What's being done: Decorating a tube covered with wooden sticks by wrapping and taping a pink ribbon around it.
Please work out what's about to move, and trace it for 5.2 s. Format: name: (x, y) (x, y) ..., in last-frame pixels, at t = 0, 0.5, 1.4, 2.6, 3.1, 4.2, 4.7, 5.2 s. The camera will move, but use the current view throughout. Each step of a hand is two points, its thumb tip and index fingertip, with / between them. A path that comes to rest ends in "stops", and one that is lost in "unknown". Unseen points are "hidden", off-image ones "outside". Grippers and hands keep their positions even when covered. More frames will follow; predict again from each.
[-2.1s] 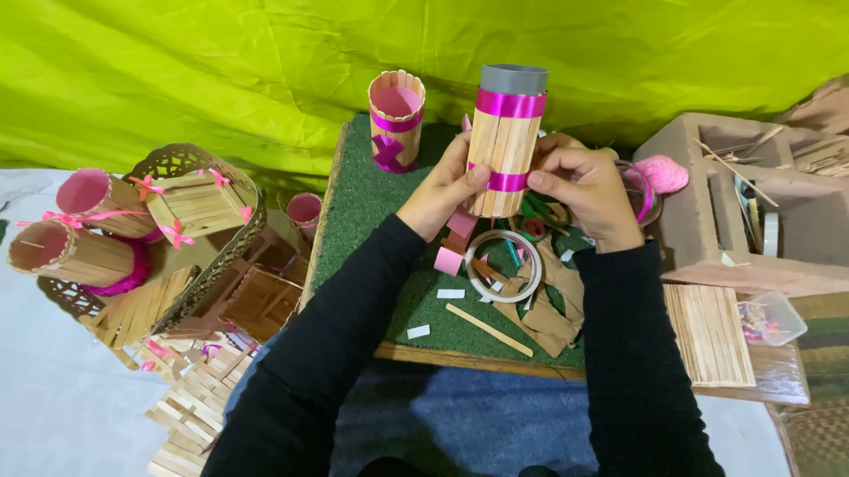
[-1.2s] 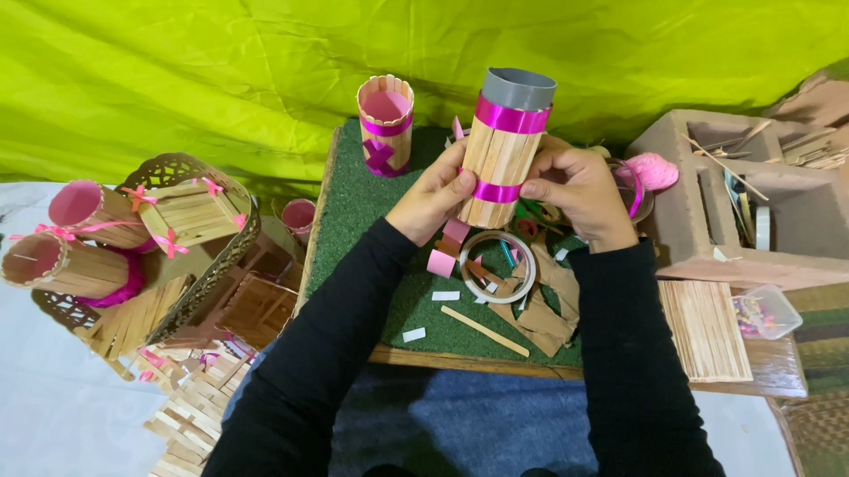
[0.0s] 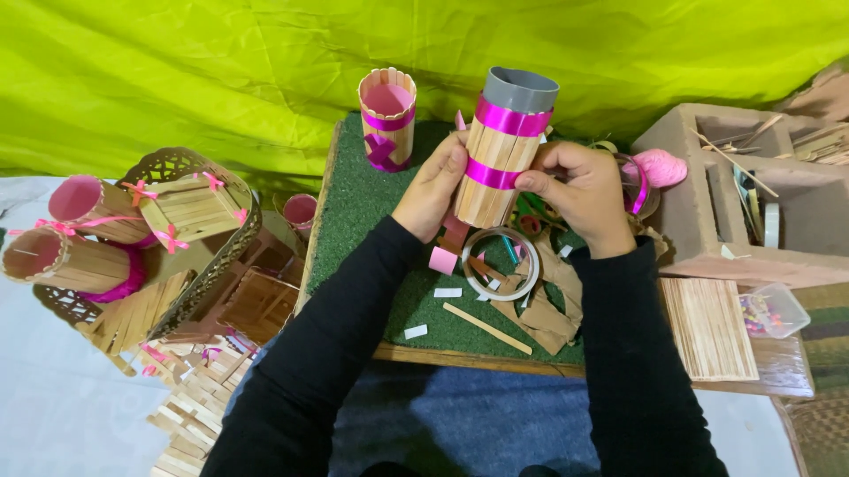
gray tube covered with wooden sticks: (503, 147) (503, 150) (513, 134) (488, 122) (472, 115) (462, 120) (482, 151) (501, 180)
shiny pink ribbon strip: (491, 176) (493, 177) (488, 158) (481, 150) (539, 157) (470, 245) stops
white tape roll: (500, 264) (500, 264) (500, 264) (500, 264) (500, 264) (496, 260) (555, 204) (557, 200)
left hand: (462, 147)/(496, 139) (460, 148)/(496, 142) (478, 155)/(472, 130) (493, 165)/(455, 116) (484, 162)/(453, 111) (471, 149)/(464, 125) (468, 184)/(491, 152) (480, 219)/(515, 176)
right hand: (512, 175)/(530, 181) (517, 178)/(533, 167) (503, 166)/(533, 127) (528, 154)/(527, 167) (578, 160)/(574, 145) (520, 293)/(520, 289) (562, 208)/(550, 179) (531, 189)/(538, 185)

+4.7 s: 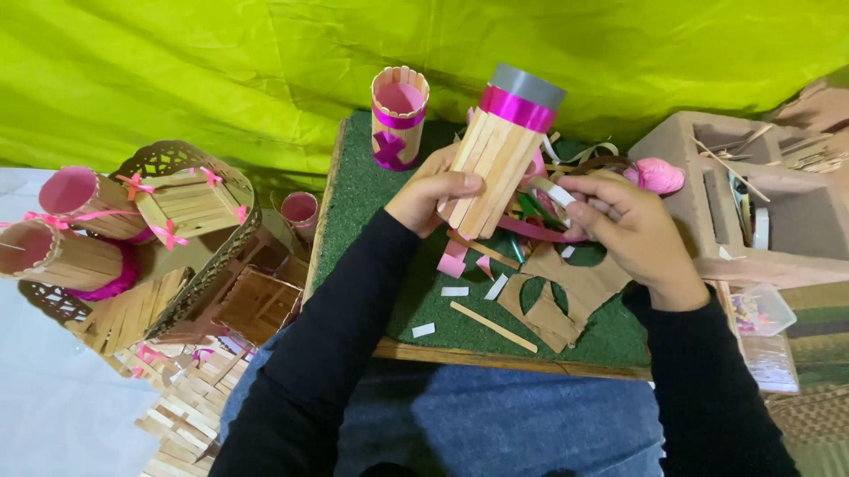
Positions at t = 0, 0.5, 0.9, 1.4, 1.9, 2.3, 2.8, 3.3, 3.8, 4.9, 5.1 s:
gray tube covered with wooden sticks: (501, 151) (519, 180) (508, 149) (512, 148) (519, 146) (520, 144) (512, 138) (507, 134) (510, 140) (504, 148) (507, 151)
white tape roll: (564, 205) (564, 202) (578, 208) (570, 219) (562, 222) (560, 223) (558, 223) (574, 215) (603, 193) (575, 172) (577, 173)
left hand: (489, 183)/(509, 152) (499, 218)/(531, 177) (508, 186)/(512, 147) (523, 187)/(504, 132) (533, 190)/(504, 124) (532, 182)/(505, 121) (520, 178)/(487, 117) (508, 173)/(487, 121) (496, 167)/(500, 126) (484, 169)/(505, 123) (487, 169)/(513, 131)
right hand: (572, 209)/(560, 181) (540, 190)/(547, 186) (566, 176)/(569, 177) (542, 178)/(546, 179) (527, 184)/(530, 183) (530, 177)/(531, 176) (526, 182)/(526, 171) (556, 182)/(557, 182) (570, 165)/(569, 165) (534, 157)/(541, 168) (534, 159)/(545, 169)

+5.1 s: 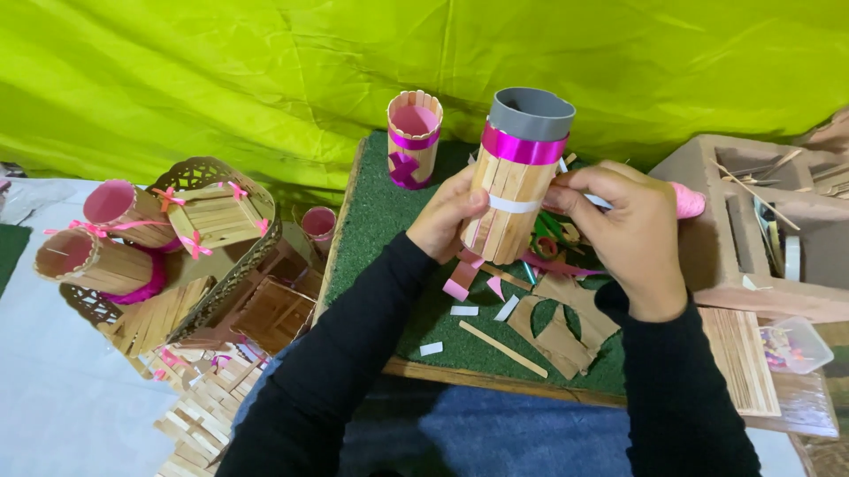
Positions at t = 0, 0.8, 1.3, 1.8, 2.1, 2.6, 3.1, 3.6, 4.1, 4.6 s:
gray tube covered with wooden sticks: (515, 175) (516, 156) (515, 154) (509, 157) (507, 163) (517, 168) (514, 156) (508, 157) (509, 160) (499, 170)
white tape roll: (584, 199) (572, 205) (570, 206) (582, 193) (580, 198) (586, 203) (569, 208) (562, 209) (573, 204) (579, 203)
left hand: (494, 193)/(521, 156) (527, 212)/(507, 145) (521, 209)/(502, 144) (512, 203)/(506, 148) (500, 208)/(514, 157) (498, 210)/(519, 155) (506, 207)/(505, 142) (529, 208)/(491, 147) (528, 219)/(503, 157) (499, 228)/(508, 166)
right hand: (541, 183)/(552, 193) (547, 183)/(549, 182) (535, 186)/(564, 169) (552, 173)/(562, 168) (555, 175)/(559, 169) (553, 181)/(555, 184) (542, 182)/(546, 185) (535, 183)/(564, 167) (545, 178)/(551, 179) (557, 180)/(548, 183)

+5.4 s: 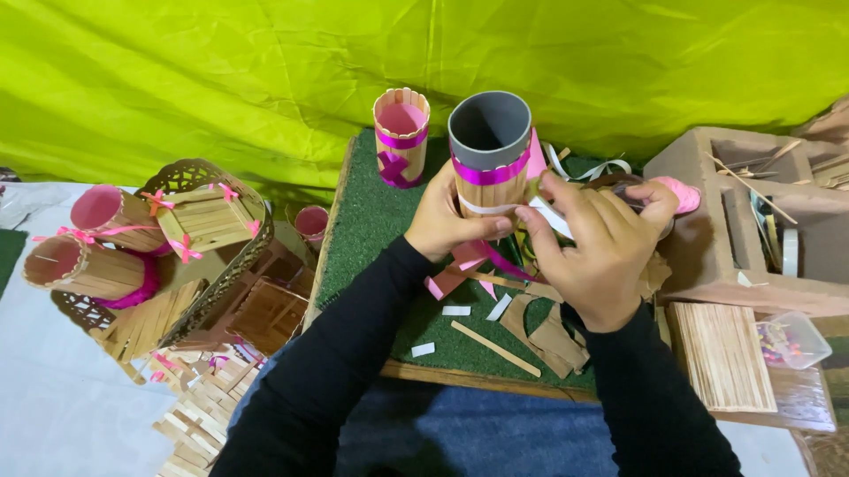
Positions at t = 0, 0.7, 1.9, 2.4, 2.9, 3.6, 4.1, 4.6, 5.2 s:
gray tube covered with wooden sticks: (490, 167) (502, 170) (487, 161) (498, 156) (501, 159) (511, 172) (513, 176) (499, 156) (496, 167)
white tape roll: (554, 221) (561, 216) (511, 208) (511, 219) (504, 223) (483, 239) (492, 230) (502, 220) (502, 266)
green-handled scissors: (538, 236) (538, 236) (540, 226) (559, 224) (592, 192) (554, 237) (539, 235) (554, 231) (534, 230)
left hand: (515, 229)/(498, 165) (510, 226)/(505, 165) (504, 197)/(479, 158) (502, 210)/(478, 146) (500, 211)/(483, 153) (501, 215)/(491, 147) (492, 215)/(490, 146) (496, 205)/(479, 137) (491, 202)/(505, 164)
right hand: (527, 197)/(542, 182) (542, 187)/(546, 207) (548, 244)/(556, 227) (567, 240)/(576, 215) (567, 214)/(605, 167) (567, 263)/(582, 206) (559, 248)/(595, 229) (582, 253)/(588, 211) (547, 196)/(558, 206)

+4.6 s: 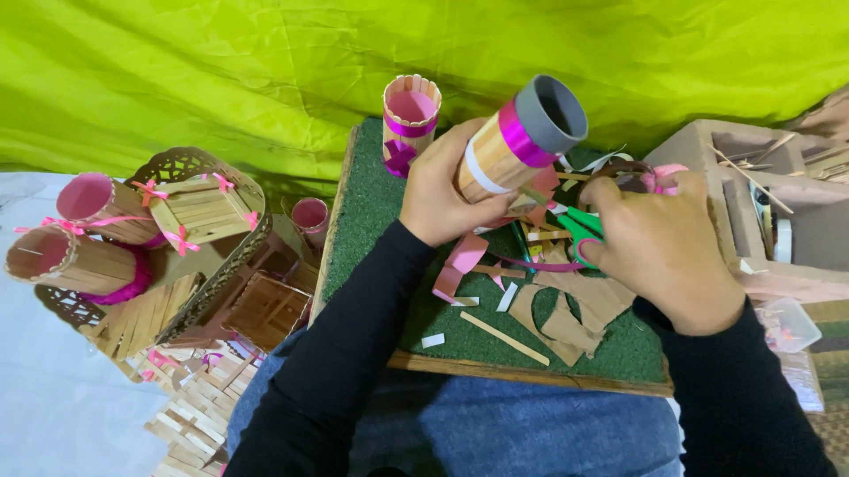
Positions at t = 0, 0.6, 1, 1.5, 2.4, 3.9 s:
gray tube covered with wooden sticks: (516, 143) (514, 155) (526, 156) (522, 148) (511, 155) (527, 163)
white tape roll: (520, 208) (519, 256) stops
left hand: (513, 193)/(496, 124) (510, 189)/(520, 152) (527, 205)/(520, 152) (529, 205)/(513, 135) (526, 209)/(504, 136) (538, 220)/(527, 153)
right hand: (590, 241)/(596, 200) (562, 183)/(575, 194) (545, 196)/(591, 222) (538, 189)/(586, 176) (564, 207)/(598, 246) (534, 216)/(589, 225)

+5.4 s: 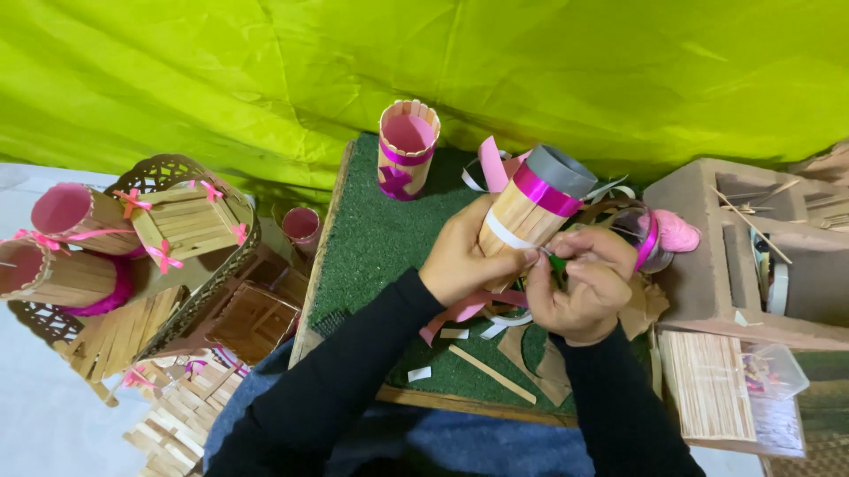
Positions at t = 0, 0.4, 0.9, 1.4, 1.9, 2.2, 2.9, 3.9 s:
gray tube covered with wooden sticks: (531, 212) (501, 220) (500, 221) (506, 224) (510, 229) (518, 230) (512, 219) (509, 225)
left hand: (532, 261)/(517, 206) (516, 273)/(505, 210) (518, 270)/(495, 201) (515, 270)/(491, 196) (519, 269)/(491, 198) (521, 271)/(497, 200) (514, 271)/(497, 212) (512, 271)/(511, 207)
right hand: (547, 248)/(588, 271) (548, 246)/(565, 240) (514, 253)/(525, 246) (526, 264)/(541, 253) (516, 260)/(529, 242) (507, 250)/(527, 226) (531, 260)/(548, 259) (525, 245)/(545, 245)

